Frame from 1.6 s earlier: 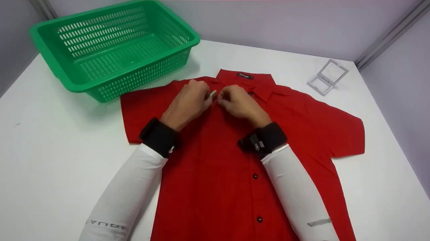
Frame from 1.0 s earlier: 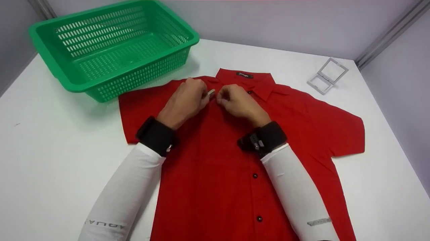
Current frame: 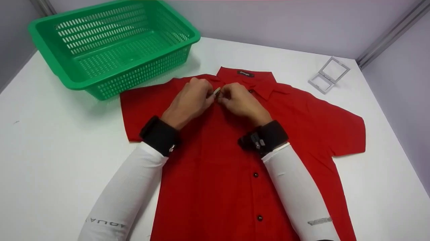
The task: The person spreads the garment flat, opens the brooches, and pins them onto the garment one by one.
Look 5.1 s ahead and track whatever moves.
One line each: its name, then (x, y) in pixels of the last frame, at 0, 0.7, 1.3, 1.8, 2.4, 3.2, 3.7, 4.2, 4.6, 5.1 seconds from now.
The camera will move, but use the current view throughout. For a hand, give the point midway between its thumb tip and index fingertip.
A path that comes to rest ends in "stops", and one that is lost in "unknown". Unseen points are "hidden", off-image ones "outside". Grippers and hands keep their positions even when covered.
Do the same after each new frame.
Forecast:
left hand: (213, 99) (205, 98) (205, 99) (205, 99) (204, 99) (206, 100) (207, 98) (210, 98) (213, 98) (214, 98)

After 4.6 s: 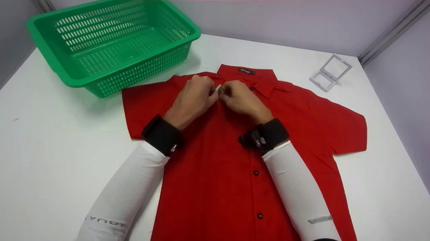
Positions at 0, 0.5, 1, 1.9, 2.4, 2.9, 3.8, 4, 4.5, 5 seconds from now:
right hand: (218, 96) (219, 94) (222, 92) (217, 92) (217, 92) (216, 88) (222, 88) (223, 86) (220, 91) (218, 91)

